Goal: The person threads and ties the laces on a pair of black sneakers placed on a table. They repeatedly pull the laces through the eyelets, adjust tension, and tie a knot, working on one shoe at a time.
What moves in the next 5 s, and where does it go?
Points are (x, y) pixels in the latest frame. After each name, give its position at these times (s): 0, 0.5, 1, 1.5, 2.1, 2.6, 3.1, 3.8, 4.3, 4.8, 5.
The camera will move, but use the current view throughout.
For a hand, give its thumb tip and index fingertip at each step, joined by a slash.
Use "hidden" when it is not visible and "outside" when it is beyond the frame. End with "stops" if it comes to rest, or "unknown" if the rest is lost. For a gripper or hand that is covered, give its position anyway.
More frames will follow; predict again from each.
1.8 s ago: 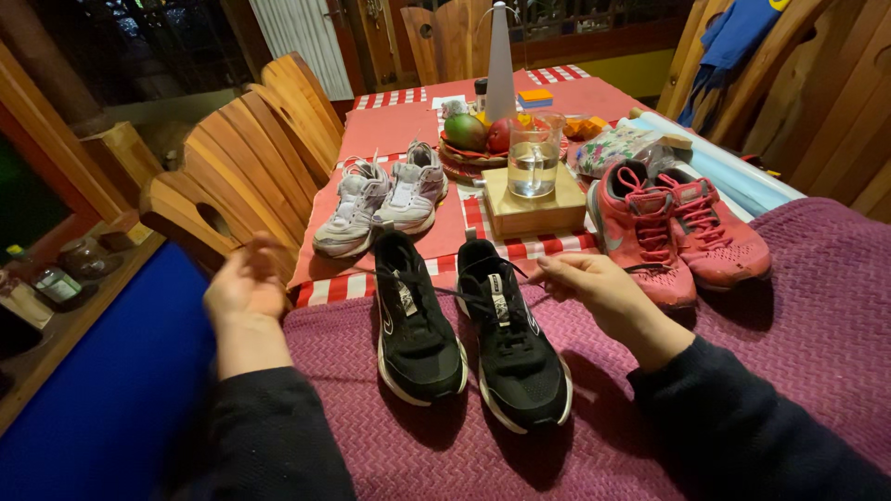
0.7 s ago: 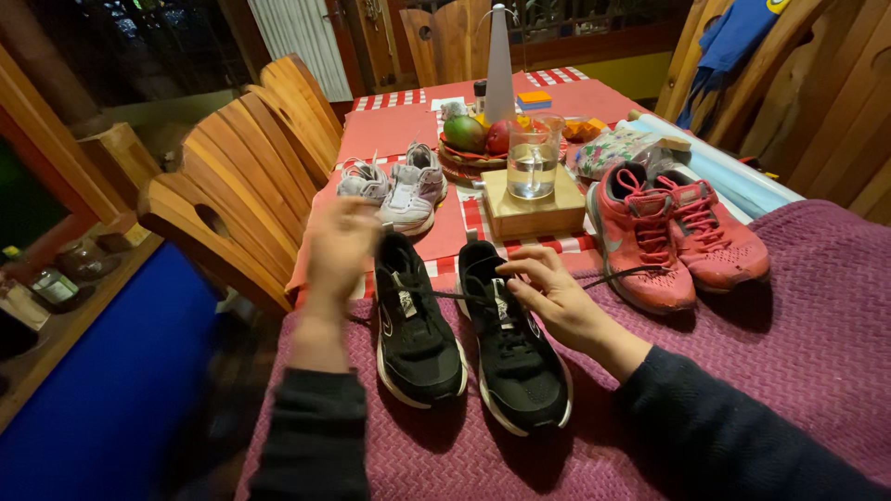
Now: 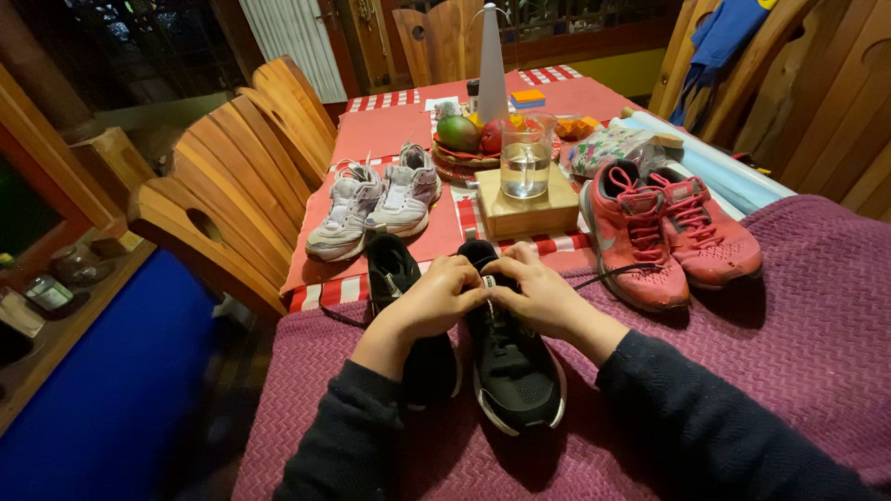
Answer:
black shoelace: (504, 326) (501, 321) (483, 304) (498, 319) (493, 309) (461, 286) (440, 266) (465, 225) (472, 219) (478, 224) (481, 222)
left hand: (489, 296)/(477, 292) (489, 290)/(479, 293) (469, 268)/(458, 268) (479, 293)/(471, 290) (472, 273)/(465, 279) (429, 279)/(411, 274) (385, 209)/(373, 206) (472, 159)/(447, 148) (481, 162)/(453, 151) (492, 163)/(461, 142) (489, 163)/(458, 144)
right hand: (495, 293)/(489, 274) (504, 285)/(496, 278) (514, 272)/(507, 277) (514, 274)/(505, 277) (515, 275)/(505, 278) (516, 275)/(506, 278) (510, 279)/(499, 278) (510, 279)/(500, 277) (505, 284)/(497, 272) (486, 301)/(502, 296) (490, 296)/(506, 285)

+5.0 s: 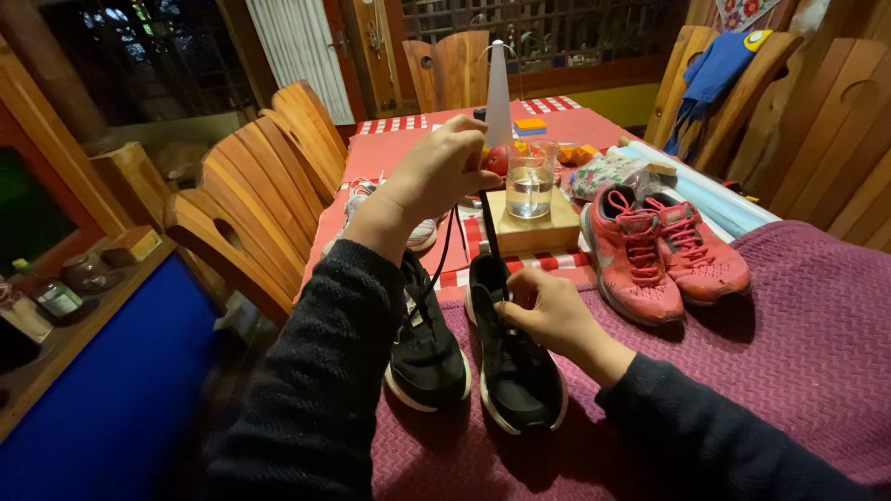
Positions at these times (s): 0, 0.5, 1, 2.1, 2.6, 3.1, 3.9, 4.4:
black shoelace: (490, 237) (482, 238) (490, 270) (530, 195) (448, 289) (434, 292) (495, 324) (496, 330)
left hand: (498, 183)/(470, 165) (493, 179)/(469, 162) (381, 211)/(362, 231) (507, 185)/(514, 195) (322, 248)/(341, 254) (190, 258)/(225, 263) (486, 304)/(485, 313) (468, 324)/(461, 318)
right hand: (496, 307)/(512, 297) (490, 316)/(501, 314) (496, 223)/(494, 243) (576, 128)/(557, 139) (525, 225)/(525, 236) (499, 295)/(492, 276) (495, 289)/(496, 292) (495, 289)/(495, 293)

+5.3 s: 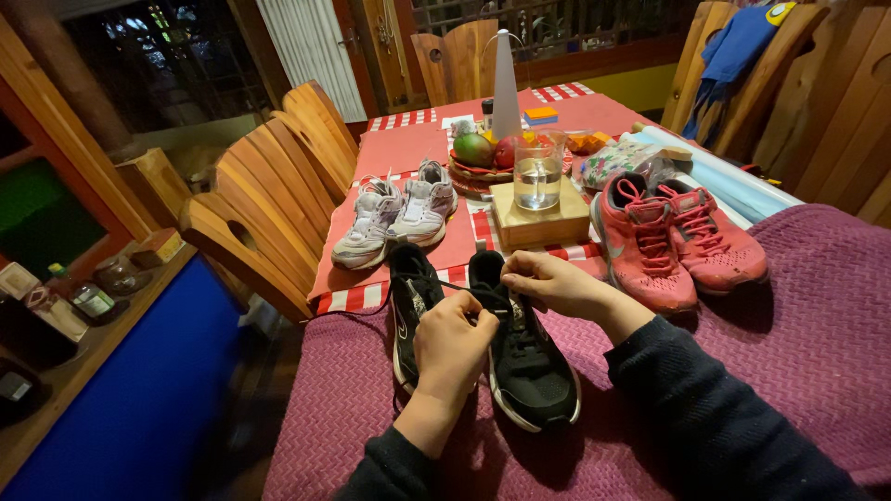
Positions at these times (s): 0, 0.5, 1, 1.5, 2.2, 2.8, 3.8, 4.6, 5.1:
black shoelace: (494, 309) (501, 306) (500, 304) (515, 322) (519, 321) (521, 317) (582, 264) (534, 290) (545, 280)
left hand: (489, 311)/(482, 315) (507, 317)/(494, 320) (500, 307)/(495, 316) (510, 310)/(507, 311) (514, 308)/(516, 311) (515, 309)/(520, 311) (486, 301)/(489, 288) (477, 298)/(470, 297) (467, 304)/(459, 304)
right hand: (505, 280)/(505, 286) (505, 281)/(505, 286) (505, 281)/(505, 285) (505, 282)/(504, 287) (515, 287)/(510, 280) (527, 315)/(524, 309) (732, 170)/(739, 170) (538, 293)/(539, 295) (565, 260)/(560, 264)

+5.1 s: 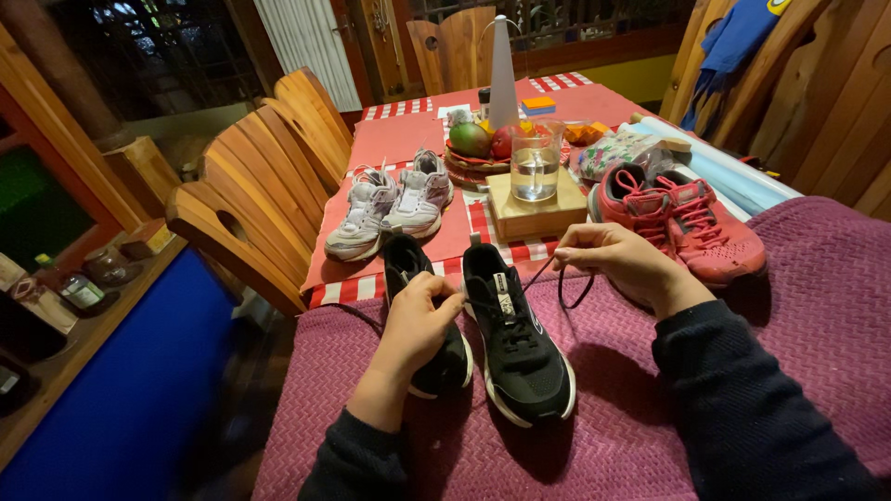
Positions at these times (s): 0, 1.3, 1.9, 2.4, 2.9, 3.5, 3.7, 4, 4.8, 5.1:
black shoelace: (540, 274) (468, 301) (431, 290) (398, 292) (538, 307) (545, 312) (525, 322) stops
left hand: (461, 299)/(453, 299) (450, 302)/(446, 309) (277, 323)/(290, 326) (142, 311)/(153, 318) (513, 280)/(507, 288) (483, 309)/(494, 289) (477, 315)/(489, 293) (475, 314)/(486, 294) (486, 321)/(492, 296) (487, 322)/(494, 297)
right hand: (560, 254)/(556, 259) (481, 307)/(473, 309) (556, 260)/(544, 268) (561, 259)/(548, 273) (551, 279)/(534, 273) (515, 295)/(509, 296) (509, 307)/(504, 304) (506, 310)/(506, 307) stops

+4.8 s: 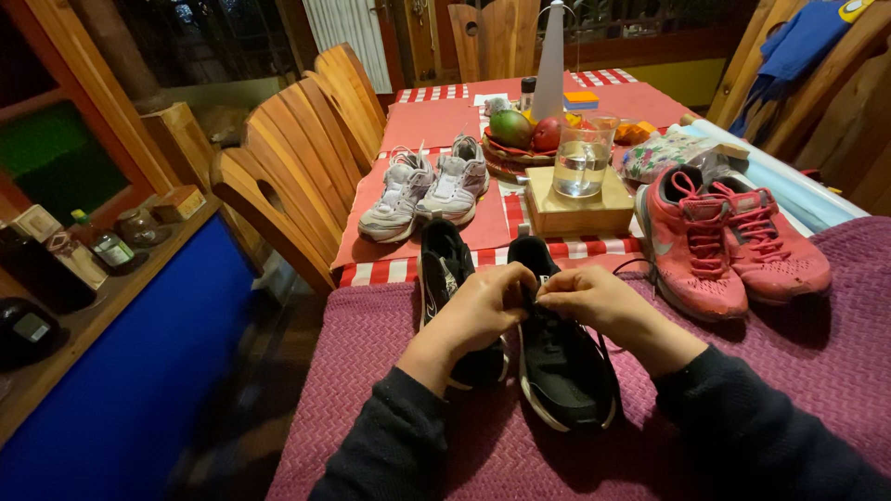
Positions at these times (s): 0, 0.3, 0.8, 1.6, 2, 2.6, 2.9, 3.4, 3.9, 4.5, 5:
black shoelace: (555, 323) (556, 324) (557, 323) (552, 327) (551, 326) (550, 319) (550, 326) (544, 309) (534, 314) (547, 307) (536, 306)
left hand: (523, 314)/(532, 289) (525, 316)/(534, 290) (525, 314)/(532, 288) (527, 311)/(536, 287) (526, 310)/(524, 303) (529, 306)/(528, 301) (532, 306)/(525, 307) (320, 232)/(322, 239) (412, 248)/(407, 240) (500, 278)/(493, 282) (488, 278)/(479, 285)
right hand: (543, 303)/(539, 307) (542, 304)/(540, 308) (546, 302)/(547, 302) (540, 307)/(539, 305) (540, 307)/(536, 305) (548, 289)/(542, 286) (537, 301)/(543, 296) (551, 288)/(564, 294) (568, 273)/(548, 276) (569, 282)/(565, 273) (563, 288)/(563, 282)

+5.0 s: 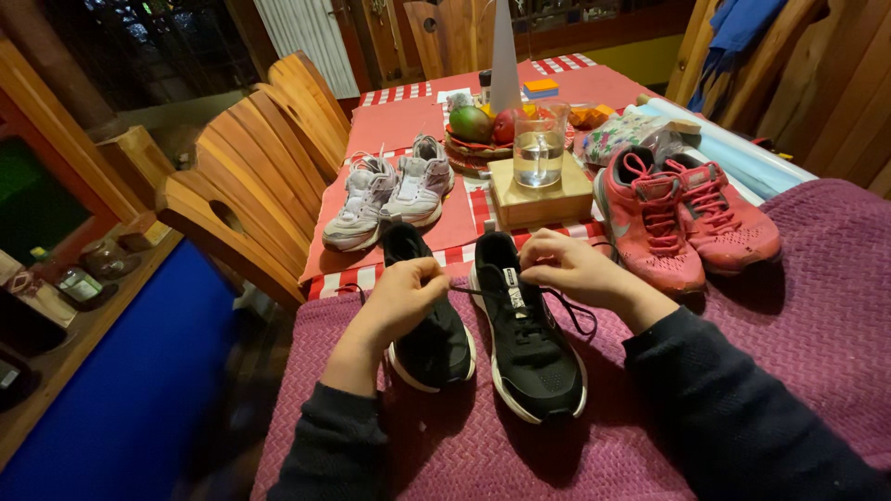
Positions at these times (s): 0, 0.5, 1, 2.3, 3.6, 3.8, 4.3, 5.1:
black sneaker: (526, 334) (525, 335) (531, 354) (525, 340) (525, 341) (527, 342) stops
black shoelace: (501, 302) (505, 306) (530, 315) (534, 319) (526, 329) (526, 329) (526, 329) (521, 335)
left hand: (450, 279)/(443, 287) (466, 284)/(462, 295) (510, 305)/(520, 311) (489, 295)/(494, 280) (499, 288)/(483, 288) (503, 288)/(487, 274) (499, 276)/(492, 278) (497, 273)/(491, 277)
right hand: (525, 281)/(525, 275) (517, 286)/(516, 278) (520, 323)/(511, 305) (542, 283)/(547, 291) (517, 285)/(511, 279) (514, 291)/(516, 285) (509, 303)/(513, 293) (514, 317)/(514, 290)

